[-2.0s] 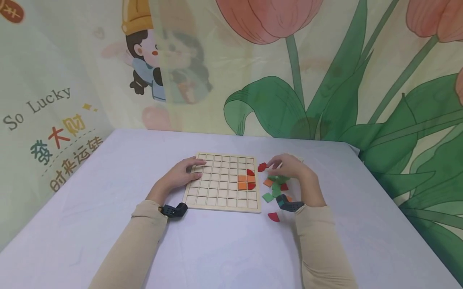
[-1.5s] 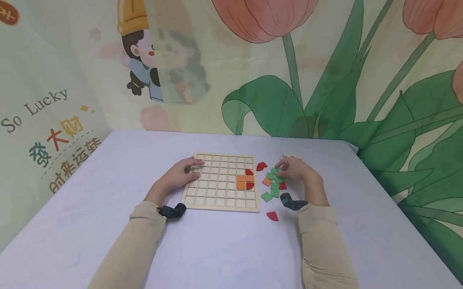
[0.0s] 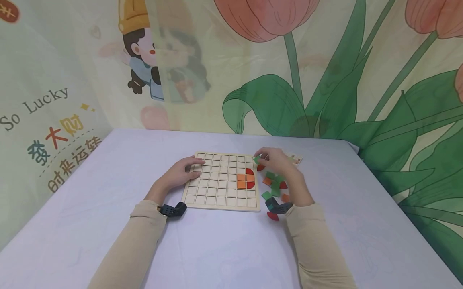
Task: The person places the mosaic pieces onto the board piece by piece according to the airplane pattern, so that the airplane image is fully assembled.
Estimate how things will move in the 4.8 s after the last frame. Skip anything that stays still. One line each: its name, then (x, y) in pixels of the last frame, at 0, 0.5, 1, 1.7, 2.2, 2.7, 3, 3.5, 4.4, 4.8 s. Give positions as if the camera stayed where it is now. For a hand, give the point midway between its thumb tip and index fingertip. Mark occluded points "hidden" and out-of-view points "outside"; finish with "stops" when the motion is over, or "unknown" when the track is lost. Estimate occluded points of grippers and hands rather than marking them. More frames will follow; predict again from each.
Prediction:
green square tile: (258, 160) (240, 167) (232, 175) stops
right hand: (255, 160) (239, 165) (231, 174) (229, 175) (229, 177) (230, 177) (232, 179) (248, 172) (279, 173) (279, 173)

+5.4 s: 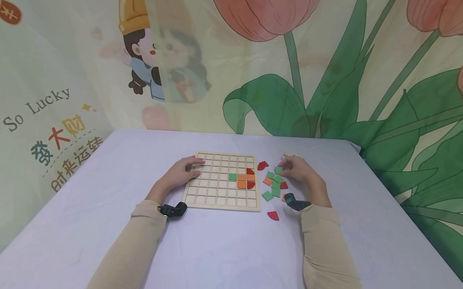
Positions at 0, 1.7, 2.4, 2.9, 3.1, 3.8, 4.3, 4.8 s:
green square tile: (278, 170) (233, 176) (232, 184) stops
right hand: (279, 171) (235, 175) (232, 182) (232, 183) (232, 184) (237, 180) (270, 174) (274, 177)

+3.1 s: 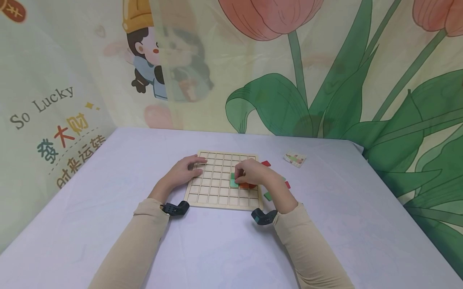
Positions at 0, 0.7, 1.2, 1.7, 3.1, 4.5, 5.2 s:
green square tile: (281, 179) (281, 179) (281, 179) (280, 179) (279, 176) (226, 165) (226, 173)
right hand: (235, 183) (239, 180) (272, 174) (276, 177) (277, 175) (226, 165) (226, 170)

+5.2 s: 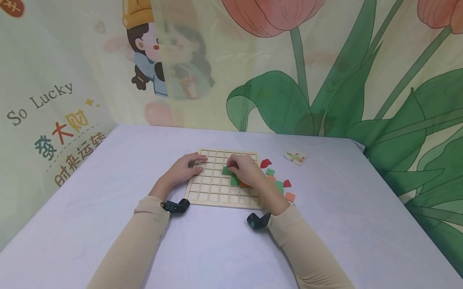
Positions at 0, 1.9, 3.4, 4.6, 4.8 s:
right hand: (226, 169) (228, 174) (270, 181) (267, 173) (267, 173)

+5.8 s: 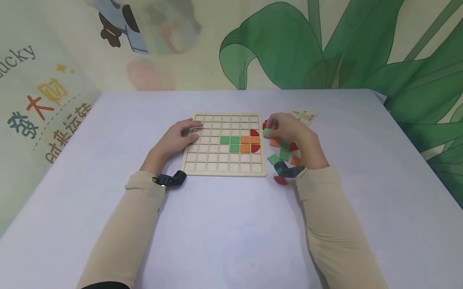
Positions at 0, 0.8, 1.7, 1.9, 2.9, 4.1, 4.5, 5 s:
green square tile: hidden (268, 132) (259, 122) (257, 122) (232, 144) (215, 143) stops

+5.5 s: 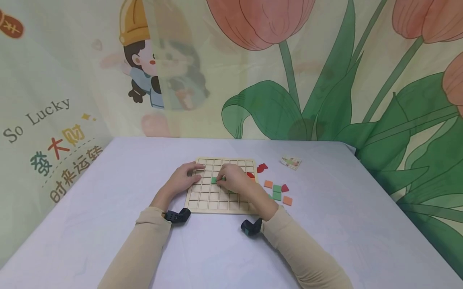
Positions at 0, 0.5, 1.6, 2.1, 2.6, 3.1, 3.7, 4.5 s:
green square tile: (277, 189) (277, 189) (274, 174) (271, 172) (268, 171) (263, 168) (249, 167) (226, 174)
right hand: (216, 184) (259, 172) (273, 176) (270, 174) (268, 171) (262, 170) (248, 168) (225, 175)

